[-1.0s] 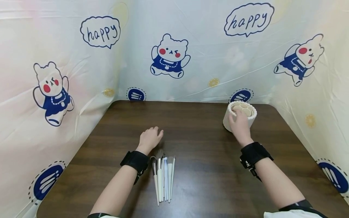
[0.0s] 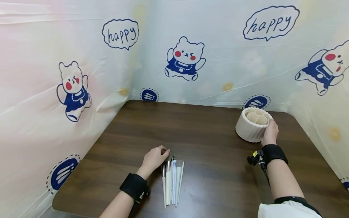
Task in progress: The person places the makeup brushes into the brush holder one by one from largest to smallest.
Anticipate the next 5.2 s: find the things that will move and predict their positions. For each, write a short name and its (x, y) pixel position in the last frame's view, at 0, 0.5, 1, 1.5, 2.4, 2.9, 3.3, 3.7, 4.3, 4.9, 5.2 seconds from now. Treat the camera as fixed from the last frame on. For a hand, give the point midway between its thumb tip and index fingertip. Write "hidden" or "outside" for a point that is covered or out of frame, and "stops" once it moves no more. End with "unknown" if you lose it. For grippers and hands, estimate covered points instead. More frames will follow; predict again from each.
white ribbed brush holder: (254, 125) (253, 125) (253, 125) (253, 126) (248, 129) (242, 136) (235, 144) (230, 151) (219, 159) (215, 161) (215, 161)
large fluffy dark powder brush: (168, 177) (168, 177) (168, 178) (169, 178) (173, 170) (174, 157) (177, 145) (181, 136) (193, 128) (211, 130) (212, 136)
left hand: (163, 152) (164, 163) (163, 168) (165, 168) (163, 159) (167, 146) (170, 137) (175, 129) (190, 121) (207, 123) (210, 132)
right hand: (268, 118) (267, 119) (264, 118) (265, 119) (261, 122) (255, 128) (247, 135) (239, 139) (228, 147) (222, 147) (223, 148)

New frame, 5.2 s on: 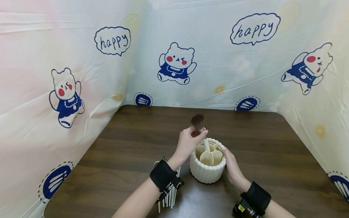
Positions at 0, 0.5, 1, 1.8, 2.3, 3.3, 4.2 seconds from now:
large fluffy dark powder brush: (203, 136) (208, 141) (210, 145) stops
medium angled brown makeup brush: (159, 205) (159, 205) (159, 205) (159, 205) (159, 205) (159, 205) (161, 184)
left hand: (201, 132) (207, 147) (207, 150) (208, 151) (198, 148) (154, 163) (153, 173)

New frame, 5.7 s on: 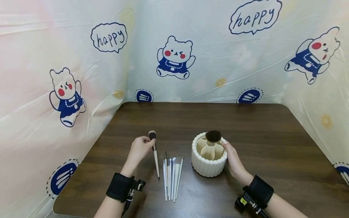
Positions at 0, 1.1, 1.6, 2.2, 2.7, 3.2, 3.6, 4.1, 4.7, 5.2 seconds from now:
medium angled brown makeup brush: (155, 154) (195, 123) (201, 130) (205, 134) (206, 135) (206, 134) stops
left hand: (148, 142) (185, 116) (196, 128) (200, 136) (202, 136) (201, 137) (199, 137) (188, 135) stops

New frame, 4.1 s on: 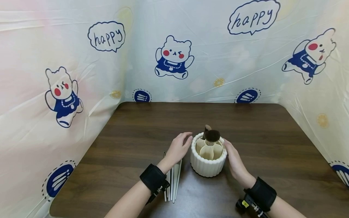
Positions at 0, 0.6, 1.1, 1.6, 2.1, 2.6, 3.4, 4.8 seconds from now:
small gray-bristled makeup brush: (176, 177) (176, 177) (176, 177) (176, 177) (176, 177) (176, 177) (177, 173) (196, 132)
left hand: (188, 136) (188, 137) (187, 138) (174, 138) (171, 163) (171, 168) (171, 164) (189, 128)

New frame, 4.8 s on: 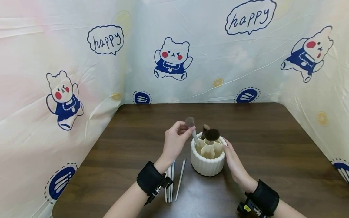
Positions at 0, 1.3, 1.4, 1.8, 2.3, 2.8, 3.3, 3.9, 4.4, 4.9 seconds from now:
small gray-bristled makeup brush: (194, 132) (197, 141) (197, 142) (194, 144) stops
left hand: (188, 128) (193, 144) (192, 145) (189, 148) (185, 149) (184, 150) (184, 146) (186, 149) (186, 148) (190, 158)

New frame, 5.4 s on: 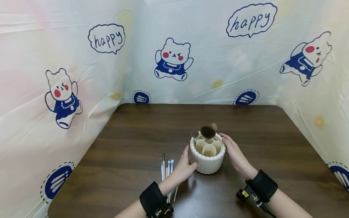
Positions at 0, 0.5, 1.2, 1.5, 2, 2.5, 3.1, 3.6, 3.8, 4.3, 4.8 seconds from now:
left hand: (187, 155) (189, 158) (189, 159) (189, 158) (188, 156) (189, 156) (191, 162) (189, 158) (186, 157) (172, 157) (167, 165)

